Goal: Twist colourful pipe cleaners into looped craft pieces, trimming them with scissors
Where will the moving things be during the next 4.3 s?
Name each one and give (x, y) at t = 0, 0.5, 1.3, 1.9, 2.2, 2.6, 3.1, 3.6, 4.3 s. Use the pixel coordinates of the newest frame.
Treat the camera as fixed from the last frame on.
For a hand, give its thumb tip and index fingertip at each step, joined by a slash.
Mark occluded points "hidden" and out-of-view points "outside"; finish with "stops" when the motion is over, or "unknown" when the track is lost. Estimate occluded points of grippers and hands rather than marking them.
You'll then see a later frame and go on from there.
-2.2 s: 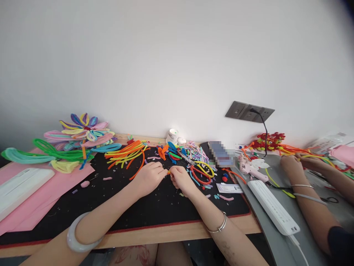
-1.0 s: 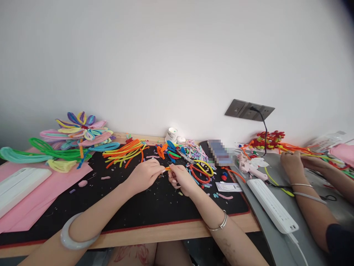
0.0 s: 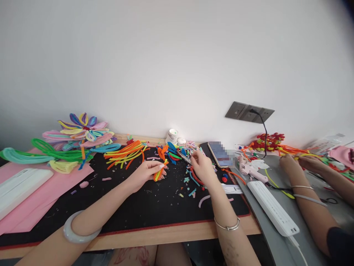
orange and yellow looped pipe cleaner piece: (159, 174) (157, 172) (156, 163) (157, 165) (157, 166) (158, 166) (158, 166) (166, 169) (169, 172)
red-handled scissors: (194, 167) (194, 167) (184, 169) (177, 173) (177, 173) (178, 174) (197, 163) (196, 167) (196, 167)
left hand: (165, 166)/(167, 169) (163, 164)/(164, 164) (159, 157)/(159, 157) (160, 161)/(161, 161) (160, 161)/(162, 161) (161, 162)/(162, 161) (160, 159)/(162, 160) (165, 164)/(166, 165) (168, 170)/(166, 175)
right hand: (193, 159)/(191, 161) (203, 174)/(204, 172) (183, 172)/(187, 173) (178, 177)/(182, 178) (177, 177)/(182, 179) (176, 176)/(183, 182) (196, 165)/(200, 163) (173, 174)/(171, 175) (175, 172)/(171, 176)

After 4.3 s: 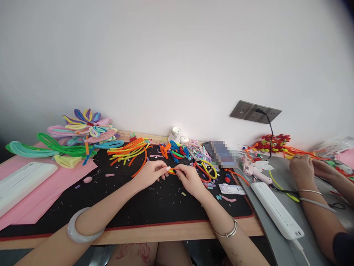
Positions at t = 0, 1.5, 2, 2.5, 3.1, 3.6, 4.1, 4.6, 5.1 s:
left hand: (171, 168)/(169, 173) (171, 170)/(167, 174) (173, 177)/(169, 180) (172, 175)/(171, 180) (170, 176)/(170, 181) (173, 177)/(171, 180) (175, 178)/(173, 180) (172, 170)/(170, 175) (171, 168)/(171, 170)

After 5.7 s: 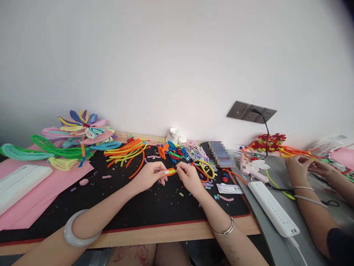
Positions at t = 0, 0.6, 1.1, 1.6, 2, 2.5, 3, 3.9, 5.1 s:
orange and yellow looped pipe cleaner piece: (171, 171) (172, 162) (177, 154) (177, 155) (177, 154) stops
yellow pipe cleaner: hidden hidden hidden hidden (162, 159) (160, 167) (158, 177) (156, 183) (157, 174)
orange pipe cleaner: hidden hidden hidden hidden (147, 176) (151, 181) (152, 184) (155, 183) (152, 175)
left hand: (170, 171)/(166, 175) (165, 166)/(163, 170) (144, 154)/(141, 150) unknown
right hand: (177, 167)/(178, 175) (182, 159)/(183, 166) (185, 149)/(182, 147) (187, 150)/(185, 156) (172, 160)/(170, 158) (177, 154)/(175, 158) (167, 163)/(170, 168) (169, 162)/(172, 165) (175, 156)/(179, 163)

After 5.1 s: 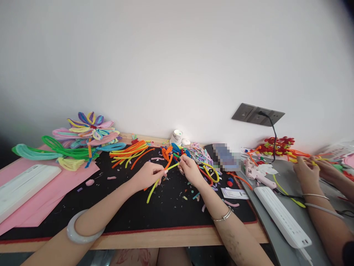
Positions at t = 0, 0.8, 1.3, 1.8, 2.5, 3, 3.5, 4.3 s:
yellow pipe cleaner: (161, 177) (163, 173) (163, 169) (164, 165) (165, 161) (168, 163) (165, 161) (146, 150)
orange pipe cleaner: (157, 178) (156, 180) (152, 176) (159, 176) (158, 173) (159, 174) (159, 174) (156, 166)
left hand: (166, 172)/(165, 180) (167, 169)/(163, 177) (165, 165)/(164, 165) (165, 161)/(164, 163) (161, 157)/(161, 157) (163, 164)/(164, 160) (163, 160)/(162, 157) (152, 151)/(152, 154)
right hand: (180, 159)/(183, 166) (180, 160)/(181, 164) (181, 158)/(182, 162) (178, 161)/(179, 168) (175, 162)/(172, 161) (176, 161)/(177, 165) (174, 163)/(175, 168) (168, 175)/(164, 170)

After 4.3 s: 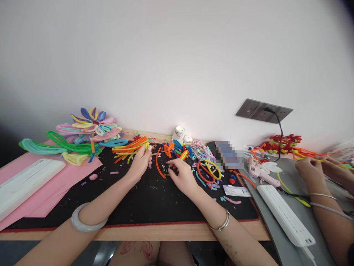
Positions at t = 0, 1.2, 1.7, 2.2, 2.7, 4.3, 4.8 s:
yellow pipe cleaner: (148, 146) (145, 145) (147, 145) (148, 150) (147, 150) (154, 152) (167, 158)
orange pipe cleaner: (157, 163) (159, 159) (160, 159) (161, 159) (160, 163) (168, 155) (165, 158)
left hand: (153, 147)/(154, 150) (150, 148)/(152, 146) (149, 151)/(153, 145) (150, 146)/(155, 144) (147, 143)/(155, 145) (163, 153)/(163, 149) (166, 158)/(172, 157)
right hand: (170, 171)/(166, 166) (176, 165)/(170, 163) (179, 164)/(173, 162) (180, 164)/(174, 162) (180, 165)/(174, 162) (183, 161)/(178, 158) (175, 163)/(173, 161)

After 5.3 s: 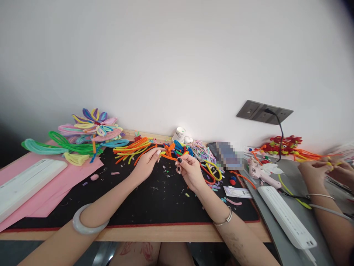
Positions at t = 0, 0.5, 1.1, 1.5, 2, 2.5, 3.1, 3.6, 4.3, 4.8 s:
yellow pipe cleaner: (161, 151) (165, 155) (164, 155) (165, 161) (162, 160) (164, 170) hidden hidden hidden hidden
orange pipe cleaner: (166, 156) (168, 157) (168, 157) (171, 161) (172, 161) (174, 165) (174, 167) (175, 164) stops
left hand: (161, 152)/(166, 150) (165, 157)/(171, 154) (164, 157)/(170, 152) (168, 162)/(172, 162) (167, 162)/(172, 155) (172, 172)/(170, 176) (174, 175)/(169, 180) (169, 168)/(174, 169) (167, 162)/(165, 170) (166, 165)/(170, 167)
right hand: (180, 160)/(180, 160) (179, 160)/(180, 159) (178, 162)/(178, 160) (182, 158)/(181, 157) (182, 158)/(182, 159) (181, 158)/(182, 159) (179, 160)/(181, 162) (182, 158)/(187, 158) (183, 155)/(186, 160) (182, 158)/(184, 161)

